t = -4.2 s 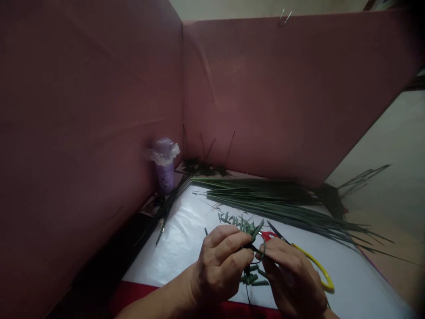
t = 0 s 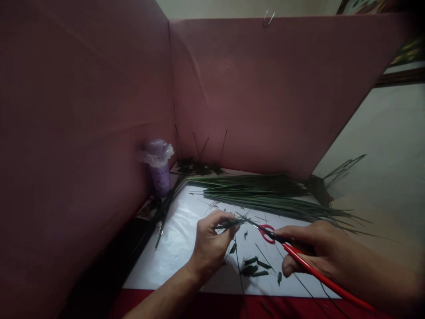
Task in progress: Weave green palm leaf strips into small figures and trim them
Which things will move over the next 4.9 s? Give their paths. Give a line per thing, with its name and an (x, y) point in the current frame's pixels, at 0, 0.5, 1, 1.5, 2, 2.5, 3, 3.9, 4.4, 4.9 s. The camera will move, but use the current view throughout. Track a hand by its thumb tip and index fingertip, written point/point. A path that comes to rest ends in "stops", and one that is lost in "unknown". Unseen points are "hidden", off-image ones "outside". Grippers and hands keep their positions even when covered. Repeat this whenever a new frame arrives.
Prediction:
red and yellow scissors: (296, 254) (299, 249) (284, 248) (296, 250) stops
woven palm leaf figure: (230, 222) (226, 219) (221, 218) (233, 231) (233, 232) (236, 224) (239, 220) (237, 231) (231, 225) (225, 221)
left hand: (239, 226)/(238, 221) (229, 218)/(226, 213) (223, 217)/(218, 210) (236, 232)/(232, 218) (235, 232)/(232, 220) (226, 210)/(225, 212) (233, 223)/(230, 214) (236, 238)/(237, 228) (229, 226)/(227, 220) (223, 219)/(218, 213)
right hand: (286, 258)/(278, 263) (289, 249)/(289, 239) (276, 239)/(272, 240) (244, 229)/(238, 230) (244, 233)/(239, 237) (247, 226)/(244, 230) (250, 224)/(250, 229) (234, 213)/(236, 223) (238, 217)/(236, 221) (240, 245)/(228, 240)

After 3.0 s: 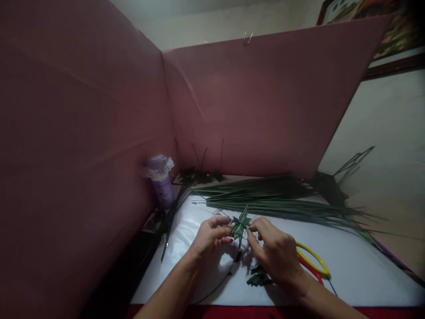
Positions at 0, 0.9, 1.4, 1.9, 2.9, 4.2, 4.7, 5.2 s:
woven palm leaf figure: (240, 227) (237, 239) (231, 233) (226, 229) (215, 221) (226, 197) (225, 194) (227, 194)
left hand: (234, 230)/(230, 221) (238, 245)/(239, 235) (230, 234)/(229, 228) (224, 227)/(220, 221) (199, 208)/(204, 212) (190, 185)/(191, 181) (190, 181)/(187, 181) (189, 171)/(187, 169)
right hand: (251, 230)/(252, 235) (233, 220)/(236, 230) (236, 223)/(236, 228) (241, 252)/(230, 248) (222, 195)/(227, 202) (230, 176)/(235, 183) stops

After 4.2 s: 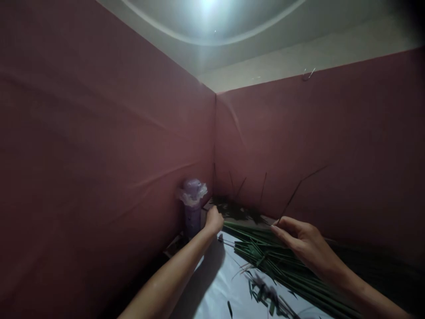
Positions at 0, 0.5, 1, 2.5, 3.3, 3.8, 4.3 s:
woven palm leaf figure: (262, 257) (262, 252) (264, 252) hidden (220, 205) stops
woven palm leaf figure: (220, 205) (220, 205) (222, 201) (216, 172) (217, 163) (248, 267) outside
left hand: (221, 216)/(223, 212) (222, 211)/(219, 209) (223, 199)/(221, 196) (211, 156)/(212, 159) (208, 145)/(211, 149) (246, 235)/(247, 242) outside

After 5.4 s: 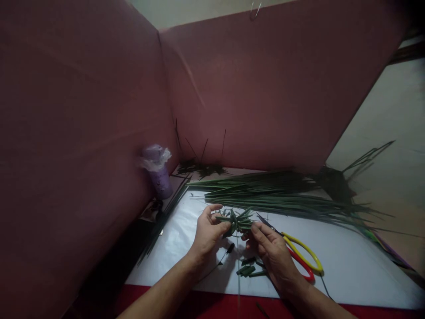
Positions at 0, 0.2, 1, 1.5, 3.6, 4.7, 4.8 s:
woven palm leaf figure: (236, 222) (237, 223) (240, 229) (244, 226) hidden hidden hidden
left hand: (233, 223)/(222, 208) (235, 225)/(223, 208) (226, 211)/(225, 209) (240, 229)/(235, 235) unknown
right hand: (251, 226)/(246, 228) (251, 226)/(249, 232) (251, 227)/(249, 228) (252, 224)/(249, 226) (197, 160)/(199, 158) (200, 152)/(203, 154) (202, 155)/(207, 158)

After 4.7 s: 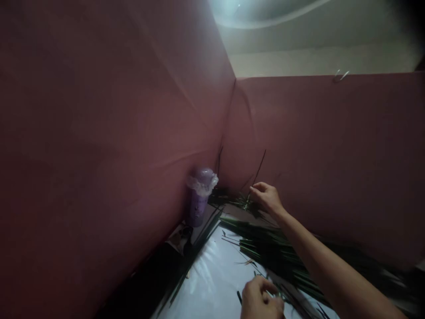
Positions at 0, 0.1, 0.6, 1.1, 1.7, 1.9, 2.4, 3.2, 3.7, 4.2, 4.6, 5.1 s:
woven palm leaf figure: (246, 205) (256, 212) (288, 275) (278, 263) (279, 265) (279, 264) (277, 262) (275, 260) stops
left hand: (279, 292)/(274, 288) (278, 280)/(272, 279) (287, 280)/(287, 291) (279, 269)/(278, 283) (279, 270)/(275, 272) (276, 269)/(274, 273) (271, 266)/(268, 280) (270, 264)/(265, 275) (271, 264)/(264, 276) (261, 254)/(272, 278) (271, 261)/(274, 278) (269, 263)/(266, 280)
right hand: (250, 186)/(251, 189) (258, 192)/(259, 197) (295, 254)/(294, 258) (295, 295)/(283, 289) (289, 314)/(272, 297) (290, 316)/(273, 298) (284, 312)/(270, 294) (281, 311)/(267, 292) (281, 310)/(267, 290) (283, 310)/(269, 289) (283, 307)/(269, 287) (281, 306)/(267, 286)

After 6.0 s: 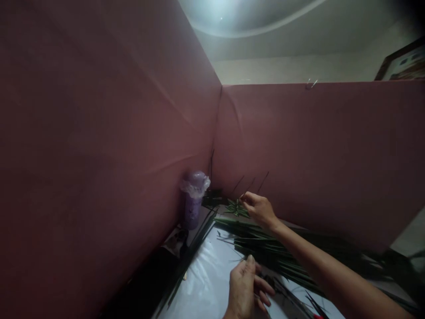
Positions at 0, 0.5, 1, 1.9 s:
woven palm leaf figure: (236, 208) (227, 203) stops
right hand: (242, 200)/(241, 202) (229, 198)/(230, 195) (239, 203)/(241, 202) outside

